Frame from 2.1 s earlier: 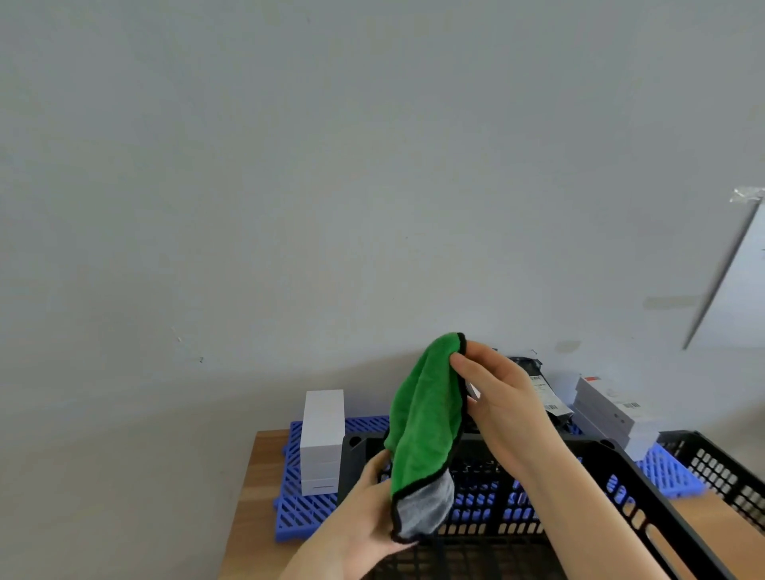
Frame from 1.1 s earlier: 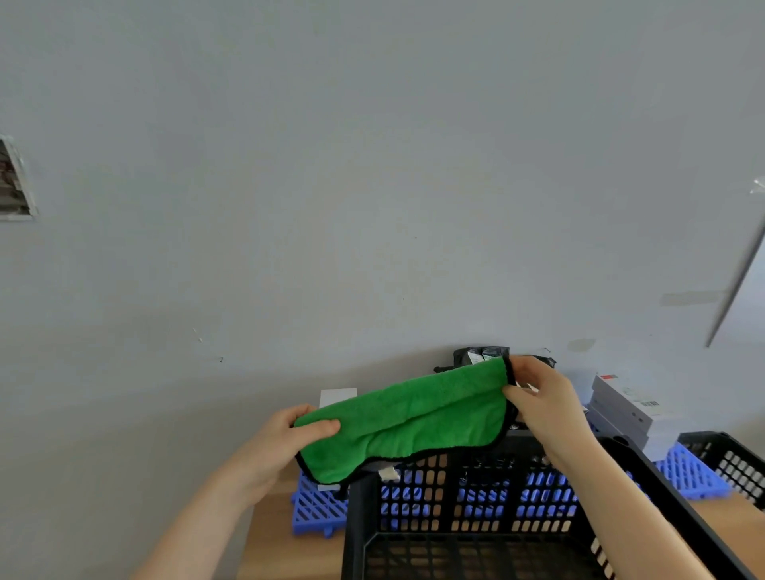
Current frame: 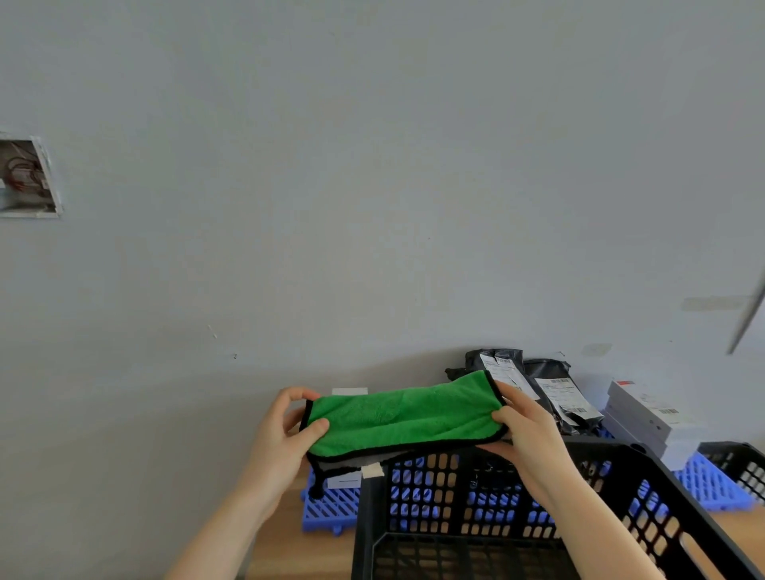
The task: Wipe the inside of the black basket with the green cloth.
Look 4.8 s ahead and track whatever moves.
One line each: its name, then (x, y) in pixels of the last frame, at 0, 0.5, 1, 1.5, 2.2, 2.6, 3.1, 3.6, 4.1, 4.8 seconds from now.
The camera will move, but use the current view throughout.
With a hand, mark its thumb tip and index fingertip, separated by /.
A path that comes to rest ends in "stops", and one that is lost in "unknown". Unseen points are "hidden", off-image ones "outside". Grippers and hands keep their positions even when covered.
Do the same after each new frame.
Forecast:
green cloth with black trim: (403, 422) (361, 428) (279, 478) (228, 541) outside outside outside stops
left hand: (325, 423)/(322, 402) (355, 431)/(339, 386) (240, 461)/(227, 420) (193, 563)/(201, 527) outside outside (243, 571)/(248, 543) (285, 543)/(289, 513) (487, 541)/(484, 505) (467, 496)/(452, 475)
right hand: (495, 416)/(483, 383) (352, 475)/(351, 385) (305, 454)/(306, 423) (238, 542)/(242, 502) outside/(315, 575) outside/(313, 576) (258, 564)/(277, 527) outside/(327, 518) (590, 537)/(584, 489) (511, 438)/(495, 418)

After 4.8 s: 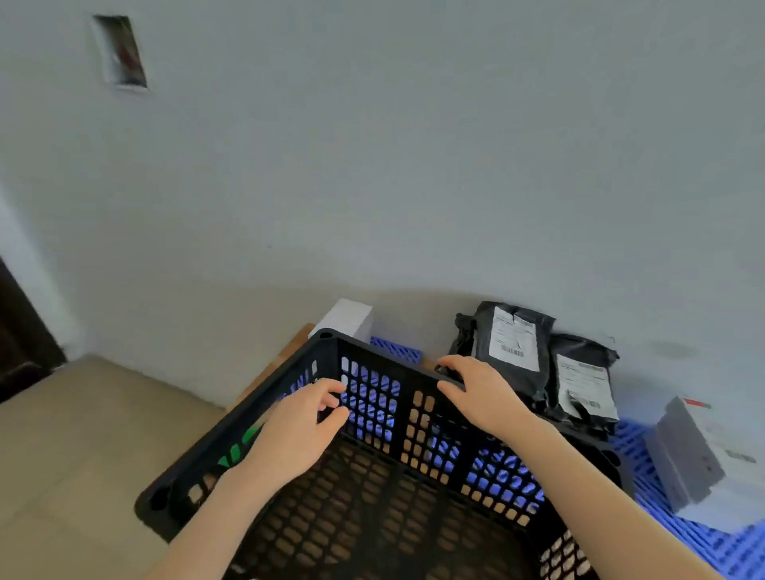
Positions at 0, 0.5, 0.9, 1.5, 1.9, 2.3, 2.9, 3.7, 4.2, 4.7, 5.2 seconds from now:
black plastic basket: (382, 496) (406, 515) (391, 508) (399, 578) outside outside outside outside outside outside outside
left hand: (345, 403)/(346, 382) (326, 546)/(292, 509) outside outside outside unknown
right hand: (438, 379)/(436, 356) (444, 398)/(430, 369) (447, 397)/(428, 364) (463, 437)/(437, 402) (537, 458)/(505, 416) outside outside outside outside outside outside

